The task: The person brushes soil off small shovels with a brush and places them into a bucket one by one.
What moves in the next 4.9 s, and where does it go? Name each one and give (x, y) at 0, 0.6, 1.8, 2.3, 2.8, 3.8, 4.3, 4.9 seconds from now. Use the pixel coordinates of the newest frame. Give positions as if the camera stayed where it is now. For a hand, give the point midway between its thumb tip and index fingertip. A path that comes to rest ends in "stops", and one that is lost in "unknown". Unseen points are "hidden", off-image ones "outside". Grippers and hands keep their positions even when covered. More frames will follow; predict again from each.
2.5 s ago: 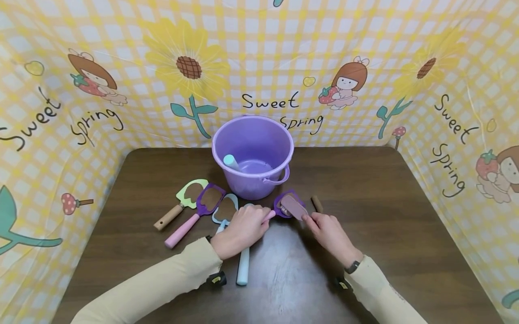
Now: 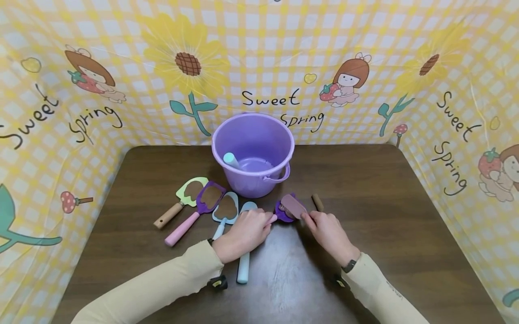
pink brush: (297, 209) (295, 208) (301, 204) (305, 201) (308, 199) (306, 202) (314, 199) (301, 210)
right hand: (298, 221) (298, 220) (302, 216) (306, 213) (309, 212) (308, 215) (315, 211) (305, 220)

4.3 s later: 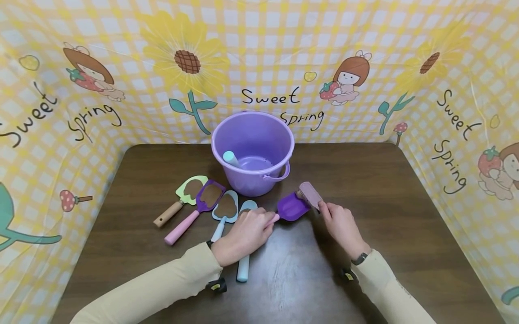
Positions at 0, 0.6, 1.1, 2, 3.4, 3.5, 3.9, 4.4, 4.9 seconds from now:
pink brush: (314, 198) (301, 208) (307, 203) (296, 208) (300, 206) (304, 203) (316, 196) (320, 193) (306, 199)
right hand: (315, 210) (305, 219) (308, 216) (298, 220) (301, 219) (306, 216) (316, 211) (319, 209) (308, 214)

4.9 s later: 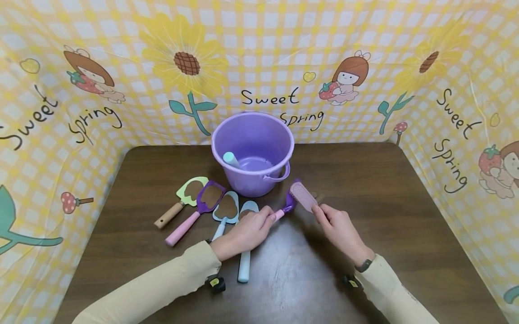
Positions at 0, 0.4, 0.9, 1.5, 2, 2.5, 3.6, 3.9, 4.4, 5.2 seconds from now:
pink brush: (307, 199) (301, 200) (298, 203) (302, 203) (313, 196) (312, 195) (334, 191) (332, 192) (331, 193) (329, 196)
purple shovel with pink handle: (283, 212) (284, 213) (284, 214) (284, 213) (284, 214) (282, 211) (286, 213) (277, 190) (253, 155) (256, 161)
left hand: (267, 216) (268, 221) (267, 222) (268, 222) (268, 223) (265, 221) (270, 222) (260, 201) (233, 165) (243, 154)
right hand: (308, 215) (303, 215) (301, 216) (305, 216) (311, 212) (311, 212) (329, 207) (328, 208) (327, 209) (325, 212)

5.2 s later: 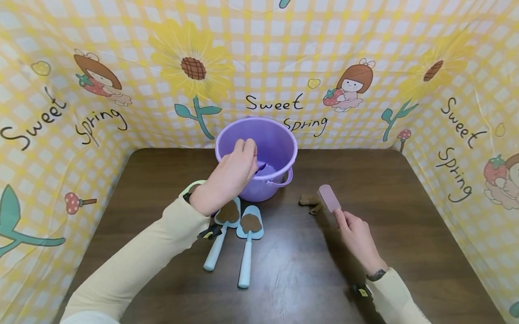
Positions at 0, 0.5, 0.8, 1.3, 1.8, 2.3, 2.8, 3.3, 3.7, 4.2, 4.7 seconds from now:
pink brush: (332, 202) (332, 203) (331, 203) (329, 205) (326, 205) (326, 208) (322, 209) (318, 211) (310, 212) (298, 216) (294, 218)
purple shovel with pink handle: (259, 166) (255, 166) (253, 167) (249, 168) stops
light blue shovel: (248, 245) (248, 245) (248, 245) (248, 245) (248, 245) (250, 246) (252, 243) (258, 237) (266, 233) (274, 224) (275, 223)
left hand: (246, 158) (251, 166) (251, 167) (242, 175) (245, 229) (243, 250) (239, 243) (242, 239) (251, 236) (259, 226) (263, 224)
right hand: (328, 218) (328, 219) (327, 220) (325, 221) (324, 221) (323, 223) (320, 225) (316, 227) (307, 227) (298, 231) (295, 233)

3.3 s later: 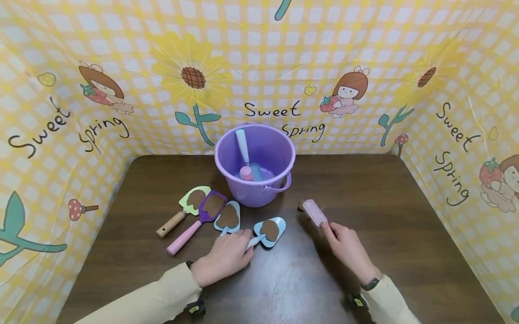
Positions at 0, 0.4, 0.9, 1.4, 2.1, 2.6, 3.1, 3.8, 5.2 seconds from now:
pink brush: (317, 215) (309, 216) (297, 220) (293, 222) (300, 218) (296, 221) (293, 223) (292, 222) (298, 216)
light blue shovel: (256, 240) (264, 236) (272, 228) (273, 226) (275, 227) (273, 225) stops
left hand: (242, 244) (251, 241) (258, 231) (262, 229) (263, 231) (262, 229) (263, 228) (264, 225) (266, 224)
right hand: (315, 231) (306, 231) (297, 235) (293, 237) (299, 233) (296, 236) (294, 236) (293, 235) (299, 232)

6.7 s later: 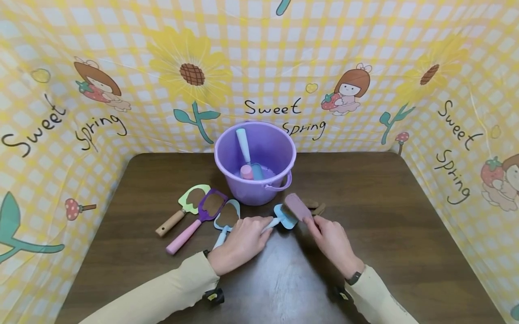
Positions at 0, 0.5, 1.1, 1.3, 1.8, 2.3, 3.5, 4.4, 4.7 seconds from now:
pink brush: (301, 210) (304, 211) (298, 216) (303, 212) (310, 206) (301, 212) (299, 214) (319, 199) (316, 202)
right hand: (299, 227) (303, 227) (301, 229) (302, 228) (308, 222) (300, 228) (299, 230) (316, 219) (314, 221)

